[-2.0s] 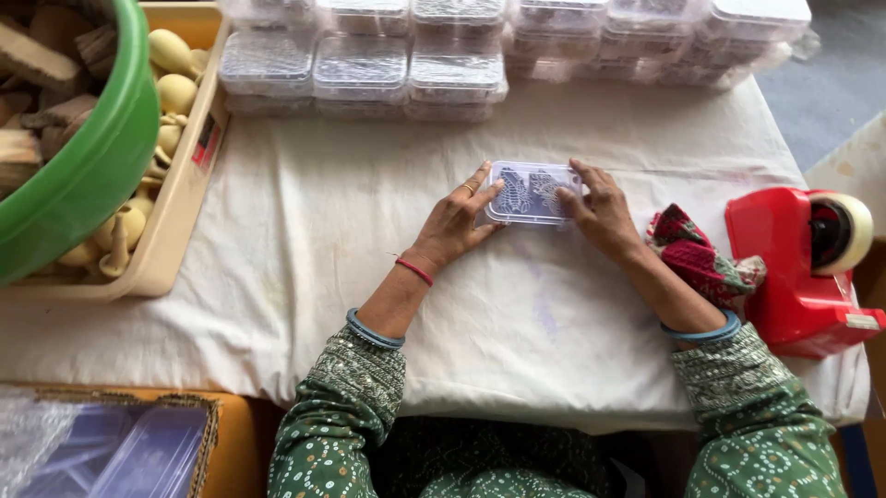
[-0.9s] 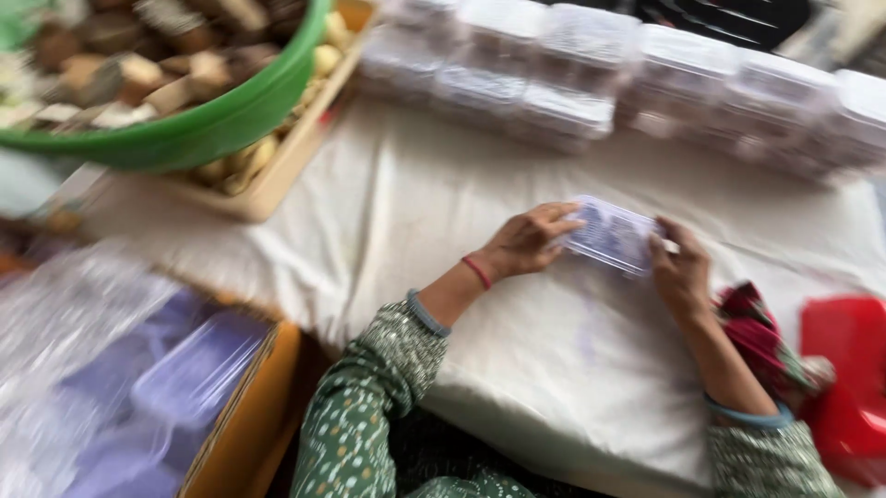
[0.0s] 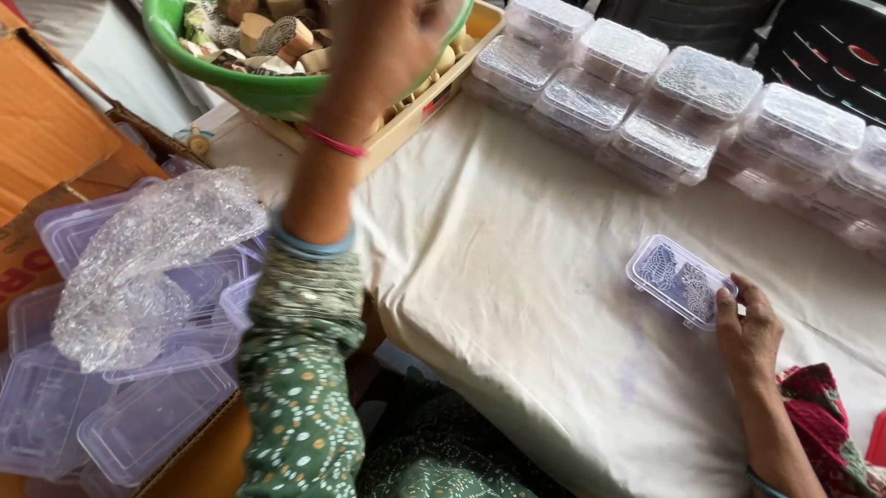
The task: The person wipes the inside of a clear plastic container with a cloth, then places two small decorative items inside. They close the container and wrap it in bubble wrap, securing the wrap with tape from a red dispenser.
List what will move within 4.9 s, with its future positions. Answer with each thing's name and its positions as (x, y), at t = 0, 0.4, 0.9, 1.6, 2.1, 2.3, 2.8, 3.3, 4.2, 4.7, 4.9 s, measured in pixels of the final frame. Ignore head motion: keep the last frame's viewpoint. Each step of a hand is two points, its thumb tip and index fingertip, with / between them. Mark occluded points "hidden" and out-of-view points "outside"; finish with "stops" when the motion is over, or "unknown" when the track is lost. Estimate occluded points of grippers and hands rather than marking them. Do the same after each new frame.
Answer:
clear plastic container with two decorative pieces: (680, 281) (678, 279) (678, 285) (685, 294) (702, 277) stops
sheet of bubble wrap: (150, 256) (150, 256) (150, 256) (216, 234) (548, 147) (667, 194) (691, 243) (694, 277) (705, 306) (687, 296) (685, 298)
right hand: (723, 291)/(737, 274) (724, 291)/(737, 274) (722, 295)/(733, 280) (732, 305)/(747, 290) (749, 297)/(772, 280) (733, 289)/(762, 266) (753, 289)/(747, 282) (755, 289)/(803, 269) (794, 299)/(779, 285) (752, 287)/(766, 274) (782, 285)/(784, 277)

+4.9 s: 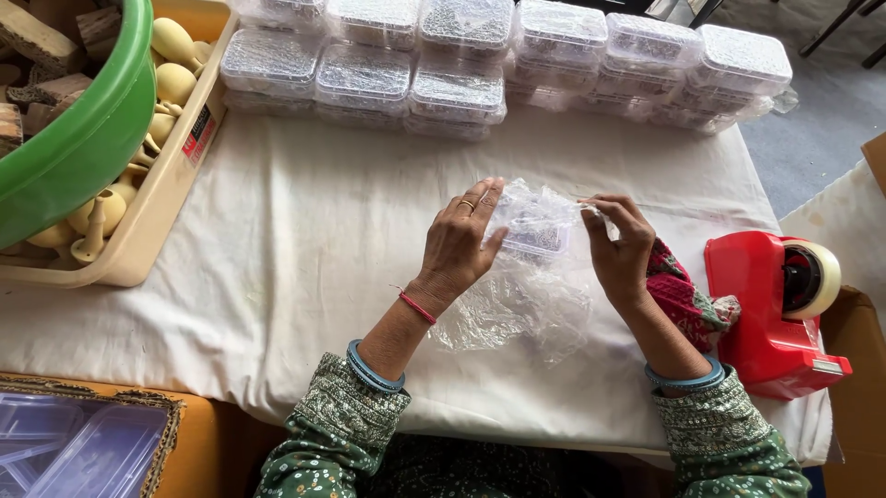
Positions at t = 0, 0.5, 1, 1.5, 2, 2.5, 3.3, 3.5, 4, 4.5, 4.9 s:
sheet of bubble wrap: (519, 267) (536, 264) (520, 235) (530, 218) (527, 218) (544, 213) (659, 107) (580, 158) (515, 208) (526, 208) (541, 204)
left hand: (512, 234)/(499, 181) (463, 191)/(466, 175) (407, 164)/(426, 172) (407, 153)/(418, 172) (396, 160)/(411, 174) (468, 195)/(407, 148) (462, 180)/(460, 152) (423, 167)/(443, 161) (468, 215)/(454, 186) (469, 178)/(467, 170) (458, 194)/(453, 160)
right hand: (584, 211)/(582, 203) (642, 186)/(628, 195) (629, 183)/(618, 183) (638, 185)/(638, 188) (649, 178)/(633, 190) (645, 187)/(635, 183) (751, 133)/(749, 122) (523, 246)/(514, 236) (565, 227)/(579, 205) (603, 217)/(627, 192) (649, 200)/(661, 168)

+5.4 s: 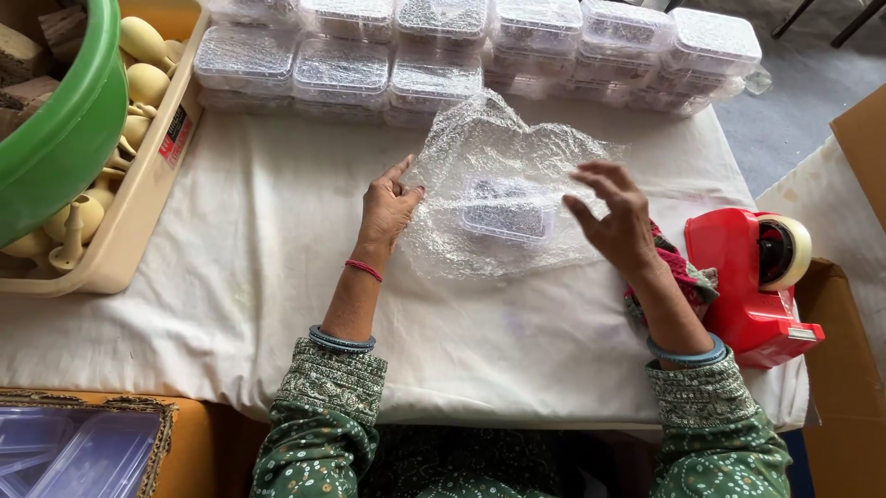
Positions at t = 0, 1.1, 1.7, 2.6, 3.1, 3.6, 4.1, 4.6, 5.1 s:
clear plastic container with two decorative pieces: (505, 210) (505, 210) (508, 210) (517, 204) (514, 203) (520, 207) (541, 210) (525, 202) (523, 203)
sheet of bubble wrap: (505, 194) (509, 216) (504, 211) (501, 208) (501, 206) (513, 199) (538, 203) (531, 188) (531, 179)
left hand: (426, 190)/(411, 156) (501, 199)/(501, 172) (502, 251)/(492, 161) (520, 202)/(523, 165) (520, 225)/(511, 174) (498, 256)/(500, 162) (466, 168)/(481, 157) (427, 122)/(406, 112) (523, 269)/(521, 199)
right hand: (573, 191)/(580, 172) (581, 302)/(584, 295) (542, 223)/(553, 174) (534, 199)/(538, 157) (546, 196)/(556, 163) (537, 259)/(546, 173) (620, 201)/(604, 191) (652, 153)/(650, 155) (537, 254)/(537, 218)

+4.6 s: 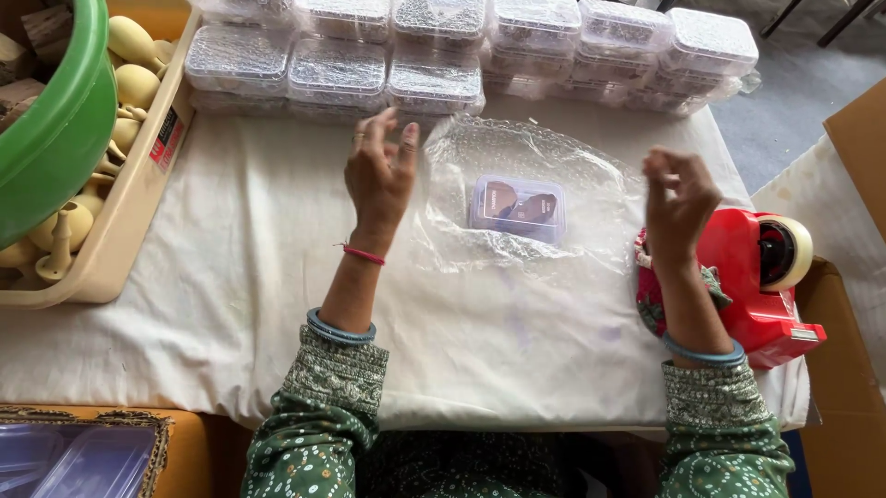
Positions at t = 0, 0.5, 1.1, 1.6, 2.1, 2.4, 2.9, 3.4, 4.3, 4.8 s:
sheet of bubble wrap: (523, 196) (523, 187) (515, 197) (516, 192) (511, 191) (505, 192) (500, 196) (505, 203) (508, 201) (498, 199)
left hand: (417, 131)/(397, 120) (516, 279)/(513, 208) (458, 185)/(456, 186) (443, 173)/(437, 174) (476, 190)/(482, 180) (519, 241)/(520, 207) (510, 233)/(518, 209) (508, 226)/(512, 207) (503, 241)/(504, 208) (500, 237)/(495, 214)
right hand: (644, 161)/(642, 163) (530, 263)/(530, 227) (576, 194)/(576, 190) (526, 228)/(519, 200) (540, 204)/(543, 195) (561, 195)/(564, 175) (531, 173)/(537, 147) (527, 212)/(525, 209) (533, 262)/(525, 225) (507, 221)/(498, 185)

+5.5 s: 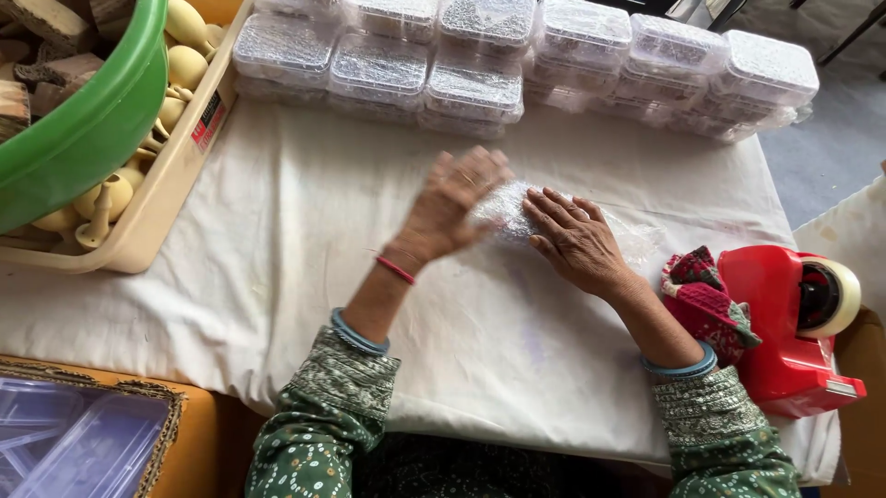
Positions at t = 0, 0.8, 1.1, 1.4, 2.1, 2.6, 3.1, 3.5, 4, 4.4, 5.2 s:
clear plastic container with two decorative pieces: (523, 212) (538, 220) (538, 216) (536, 214) (540, 216) (539, 220) (546, 223) (545, 220) stops
sheet of bubble wrap: (526, 213) (537, 217) (538, 215) (539, 214) (541, 213) (539, 219) (543, 221) (543, 218) stops
left hand: (499, 216)/(501, 170) (520, 239)/(529, 223) (522, 243)/(531, 224) (523, 239)/(528, 226) (519, 235)/(524, 225) (521, 244)/(539, 210) (523, 249)/(537, 219) (521, 247)/(545, 211) (525, 250)/(550, 215) (529, 248)/(548, 213) (529, 247)/(544, 203)
right hand: (532, 239)/(525, 201) (535, 258)/(542, 195) (548, 244)/(550, 232) (547, 246)/(550, 238) (563, 258)/(567, 250) (562, 261)/(556, 233) (563, 261)/(558, 235) (594, 253)/(602, 222) outside (858, 363)/(846, 359) (881, 375)/(870, 373)

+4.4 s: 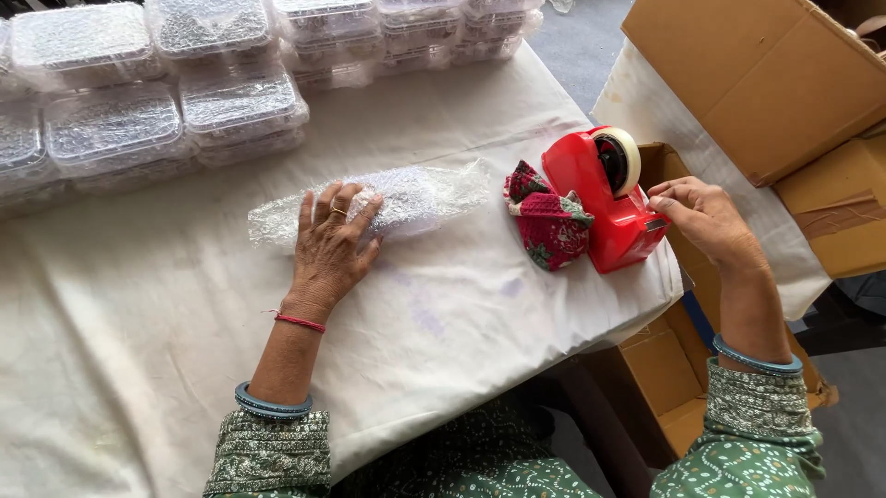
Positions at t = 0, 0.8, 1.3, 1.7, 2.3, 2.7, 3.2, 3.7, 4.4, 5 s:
strip of clear tape: hidden (659, 201) (656, 239) (667, 244) (410, 214) (403, 203) (400, 207) hidden hidden hidden
left hand: (380, 239)/(378, 200) (380, 238)/(370, 192) (380, 240)/(369, 194) (382, 239)/(372, 195) (387, 239)/(375, 196) (385, 237)/(374, 195) (384, 231)/(391, 200) (383, 232)/(391, 200) (447, 224)/(441, 175) (446, 229)/(450, 182)
right hand: (657, 200)/(650, 200) (670, 202)/(665, 203) (666, 237)/(665, 235) (670, 254)/(671, 254) (413, 211)/(417, 210) (406, 204)/(412, 200) (405, 209)/(417, 200) (447, 211)/(457, 176) (486, 172)/(483, 153) (504, 177)/(495, 160)

